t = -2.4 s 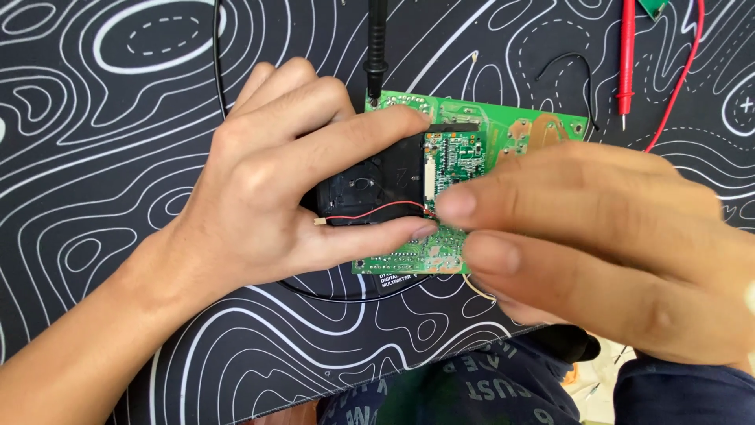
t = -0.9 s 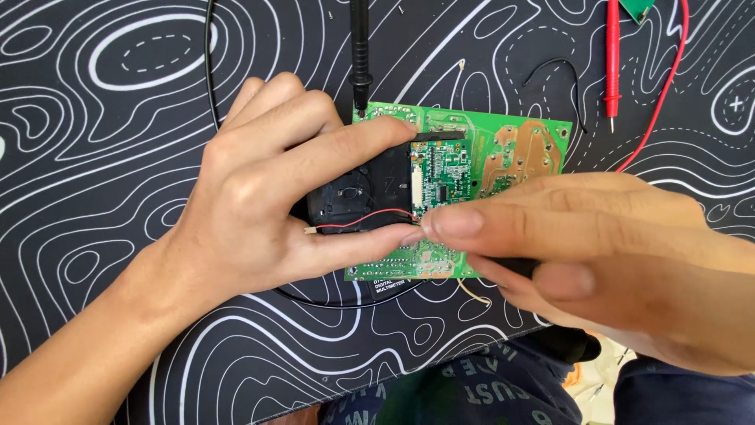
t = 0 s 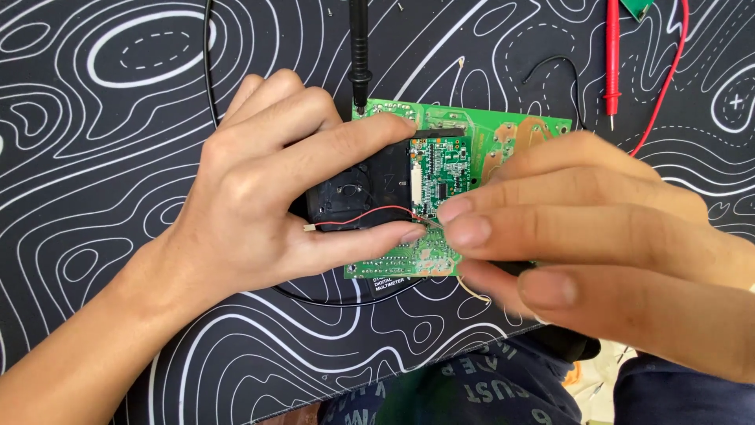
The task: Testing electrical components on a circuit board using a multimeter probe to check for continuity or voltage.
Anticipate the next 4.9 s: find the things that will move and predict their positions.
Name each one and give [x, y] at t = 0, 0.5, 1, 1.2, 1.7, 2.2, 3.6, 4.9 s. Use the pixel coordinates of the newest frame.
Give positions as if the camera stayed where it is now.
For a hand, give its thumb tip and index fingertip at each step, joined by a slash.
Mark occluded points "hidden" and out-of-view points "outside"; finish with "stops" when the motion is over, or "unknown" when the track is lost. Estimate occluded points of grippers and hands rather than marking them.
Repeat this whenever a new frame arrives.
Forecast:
small black-handled screwdriver: [507, 267] hidden hidden hidden hidden hidden hidden [557, 286]
right hand: [474, 243]/[482, 255] [493, 291]/[485, 259] [508, 265]/[483, 227] [542, 237]/[514, 212] [428, 209]/[438, 205] [428, 201]/[452, 203] [465, 188]/[469, 213] [545, 242]/[527, 239]

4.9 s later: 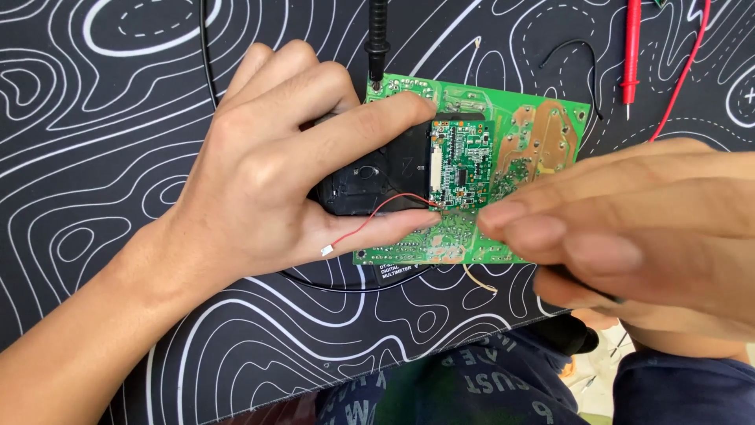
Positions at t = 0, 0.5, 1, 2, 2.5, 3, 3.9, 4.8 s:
black plastic battery housing with small green circuit board: [405, 166] [405, 167] [405, 166] [407, 169] [417, 172] [413, 176] [379, 138] [376, 140]
small black-handled screwdriver: [573, 279] [534, 254] [515, 214] [527, 207] [501, 241] [500, 239] hidden hidden
left hand: [439, 221]/[423, 105] [438, 222]/[423, 107] [441, 219]/[424, 105] [450, 220]/[419, 102] [461, 221]/[419, 102] [455, 221]/[415, 107] [386, 171]/[385, 89] [385, 182]/[383, 96]
right hand: [562, 233]/[543, 229] [562, 243]/[517, 223] [536, 245]/[483, 179] [447, 199]/[475, 212] [481, 220]/[483, 196] [484, 218]/[482, 205] outside/[586, 32] unknown

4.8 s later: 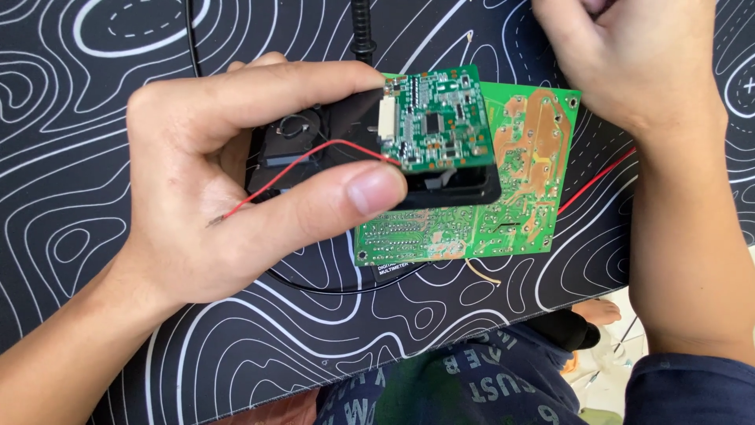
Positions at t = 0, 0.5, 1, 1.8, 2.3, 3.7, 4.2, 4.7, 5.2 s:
black plastic battery housing with small green circuit board: [377, 139] [364, 184] [365, 171] [363, 126] [347, 76] [381, 150] [385, 153] stops
small black-handled screwdriver: hidden hidden hidden [623, 151] [618, 129] [592, 187] [589, 200] [575, 195] [554, 225]
left hand: [387, 180]/[383, 96] [326, 240]/[372, 91] [345, 212]/[375, 99] [374, 218]/[358, 108] [373, 193]/[339, 92] [427, 192]/[380, 96] [420, 193]/[381, 93] stops

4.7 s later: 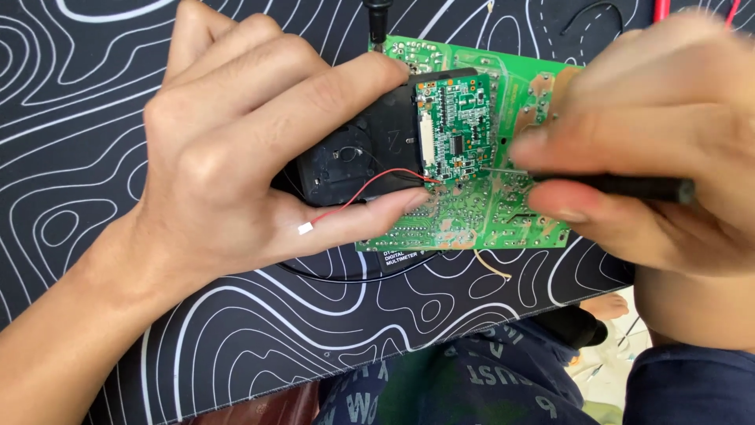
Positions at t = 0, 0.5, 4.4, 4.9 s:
small black-handled screwdriver: [602, 183] [574, 217] hidden hidden
left hand: [432, 179]/[395, 75] [434, 182]/[395, 71] [458, 184]/[417, 92] [458, 182]/[417, 89]
right hand: [548, 209]/[513, 150] [514, 209]/[570, 171] unknown

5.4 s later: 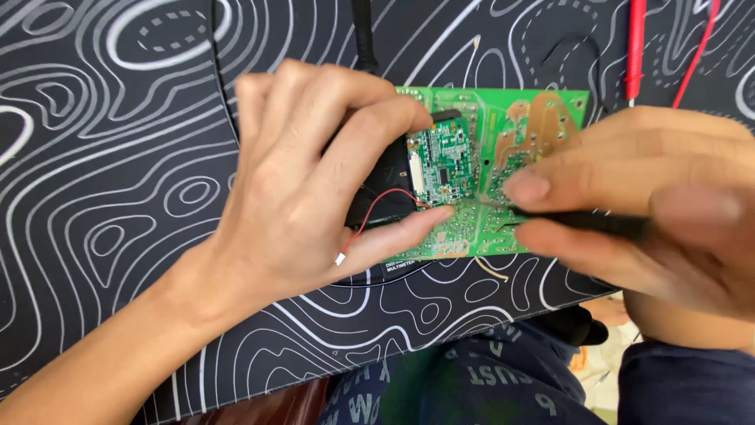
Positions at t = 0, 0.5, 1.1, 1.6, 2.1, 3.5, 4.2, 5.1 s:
black plastic battery housing with small green circuit board: [405, 168] [406, 175] [413, 175] [246, 61] outside outside outside outside
small black-handled screwdriver: [576, 220] [592, 166] [587, 193] outside outside hidden hidden hidden
left hand: [453, 201]/[419, 121] [460, 207]/[417, 131] [459, 206]/[424, 128] [222, 128]/outside outside outside outside outside/[113, 5]
right hand: [529, 245]/[520, 187] [566, 182]/[591, 112] [545, 203]/[534, 175] [551, 15]/[648, 46] outside outside outside outside

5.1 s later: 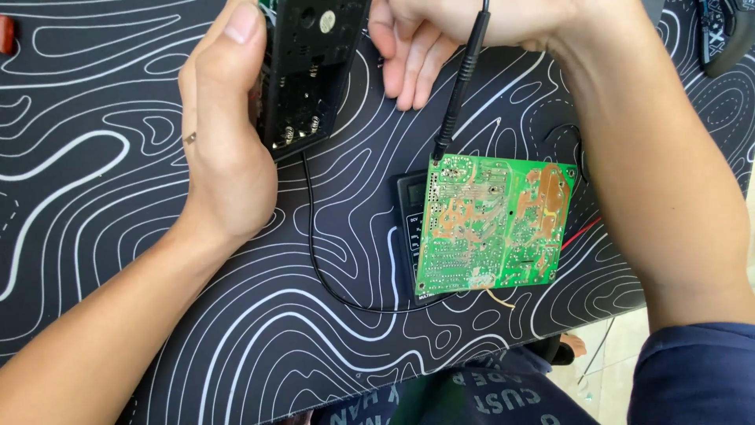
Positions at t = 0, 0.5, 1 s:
black plastic battery housing with small green circuit board: [307, 68] [320, 33] outside
left hand: [250, 16]/[284, 69] outside outside
right hand: [408, 31]/[391, 62] [583, 17]/[557, 35] unknown

